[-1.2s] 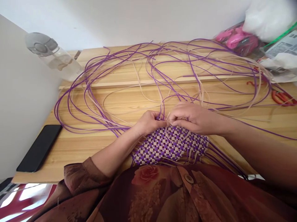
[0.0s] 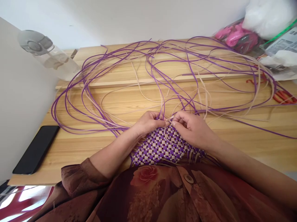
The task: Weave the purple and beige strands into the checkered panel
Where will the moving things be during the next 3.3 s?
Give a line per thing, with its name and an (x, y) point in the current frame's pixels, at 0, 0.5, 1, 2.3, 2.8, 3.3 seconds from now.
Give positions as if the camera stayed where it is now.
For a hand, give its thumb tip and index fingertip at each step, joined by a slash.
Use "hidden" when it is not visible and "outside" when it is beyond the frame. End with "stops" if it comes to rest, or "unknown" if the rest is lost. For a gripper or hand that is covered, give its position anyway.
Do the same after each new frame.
beige weaving strand: (167, 128) (169, 133) (169, 133) (175, 128) (174, 125) (176, 125)
right hand: (173, 122)/(175, 125) (174, 127)/(176, 132) (176, 131)/(180, 135) (182, 129)/(179, 131) (175, 121)/(177, 124) (175, 115)/(176, 114)

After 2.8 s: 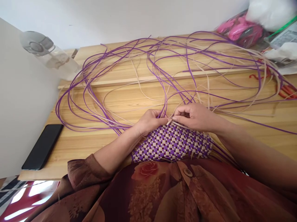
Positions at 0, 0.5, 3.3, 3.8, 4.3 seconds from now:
beige weaving strand: (174, 121) (176, 122) (180, 101) (172, 111) (160, 99)
right hand: (175, 118)/(178, 121) (175, 112)/(176, 111) (183, 103)/(189, 105) (176, 108)/(177, 109) (162, 113)/(159, 118)

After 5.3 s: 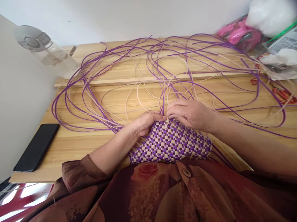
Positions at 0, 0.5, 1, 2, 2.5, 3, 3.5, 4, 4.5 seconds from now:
purple and beige checkered woven panel: (169, 142) (170, 142) (170, 142) (171, 143) (173, 145) (172, 145) (172, 144) (171, 145) (164, 147)
right hand: (172, 115)/(168, 117) (169, 115)/(168, 115) (173, 116)/(167, 117) (172, 115)/(178, 117) (180, 116)/(186, 121) (174, 117)/(177, 117) (174, 118)/(172, 119) (171, 120)/(172, 120) (169, 129)/(166, 125)

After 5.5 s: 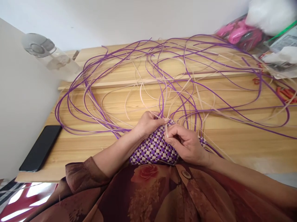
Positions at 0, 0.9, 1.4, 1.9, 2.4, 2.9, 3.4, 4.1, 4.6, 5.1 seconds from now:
purple and beige checkered woven panel: (160, 147) (169, 146) (169, 146) (166, 148) (166, 146) (167, 147) (162, 150) (166, 145) stops
beige weaving strand: (167, 129) (169, 129) (189, 101) (154, 102) (157, 90) hidden hidden hidden hidden hidden
purple weaving strand: hidden hidden hidden hidden (163, 113) (171, 104) (170, 143) (163, 138) (162, 140) (160, 140)
beige weaving strand: hidden hidden hidden hidden hidden hidden hidden (169, 99) (164, 109) (168, 121)
left hand: (172, 120)/(169, 123) (172, 120)/(171, 123) (170, 125)/(169, 129) (166, 128)/(163, 124) (167, 128)/(166, 124) (166, 126)/(165, 124) (170, 124)/(170, 122) (169, 125)/(169, 122) (170, 126)/(168, 122) (169, 125)/(168, 115)
right hand: (168, 140)/(170, 141) (166, 113)/(172, 119) (193, 90)/(199, 97) (161, 111)/(161, 110) (167, 110)/(159, 109) (179, 109)/(172, 107) (163, 134)/(162, 115) (165, 110)/(157, 115) (165, 115)/(163, 118) (174, 122)/(178, 128)

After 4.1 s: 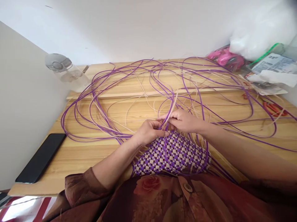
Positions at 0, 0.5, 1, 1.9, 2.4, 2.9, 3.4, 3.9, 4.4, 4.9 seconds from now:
purple and beige checkered woven panel: (169, 154) (170, 155) (168, 156) (166, 158) (164, 158) (168, 155) stops
purple weaving strand: (166, 148) (165, 149) (163, 149) (165, 153) (164, 152) (170, 129) (169, 127) hidden hidden hidden
beige weaving strand: (171, 111) (167, 120) (171, 131) (172, 137) (171, 133) (175, 133) (175, 133) (171, 134) (172, 131) (168, 127)
left hand: (171, 134)/(171, 132) (172, 136)/(170, 132) (171, 135)/(170, 126) (171, 132)/(171, 133) (173, 133)/(172, 133) (172, 132)/(170, 132) (172, 132)/(170, 131) (171, 133)/(167, 131) (171, 133)/(169, 131) (170, 133)/(166, 134)
right hand: (167, 121)/(159, 125) (167, 125)/(166, 128) (176, 132)/(180, 138) (176, 140)/(182, 146) (166, 155)/(170, 152) (177, 127)/(172, 128) (173, 126)/(172, 126) (173, 134)/(173, 136) (171, 128)/(166, 125) (167, 122)/(168, 129)

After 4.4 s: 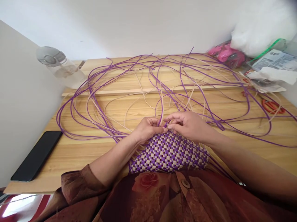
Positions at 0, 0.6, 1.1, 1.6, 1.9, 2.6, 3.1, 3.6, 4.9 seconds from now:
purple and beige checkered woven panel: (167, 154) (167, 153) (166, 153) (168, 153) (167, 153) (167, 150) (168, 150) (161, 153) (161, 154)
purple weaving strand: hidden hidden hidden hidden hidden hidden hidden (165, 125) (167, 136)
beige weaving strand: (171, 128) (166, 124) (161, 123) (157, 121) (155, 121) (150, 118) (146, 118) hidden hidden
left hand: (170, 131)/(168, 129) (168, 130)/(165, 131) (169, 129)/(167, 129) (169, 129)/(167, 128) (169, 130)/(168, 129) (164, 127)/(164, 128) (166, 126)/(166, 122) (167, 126)/(163, 128) (169, 127)/(165, 133)
right hand: (170, 126)/(164, 123) (166, 120)/(166, 127) unknown

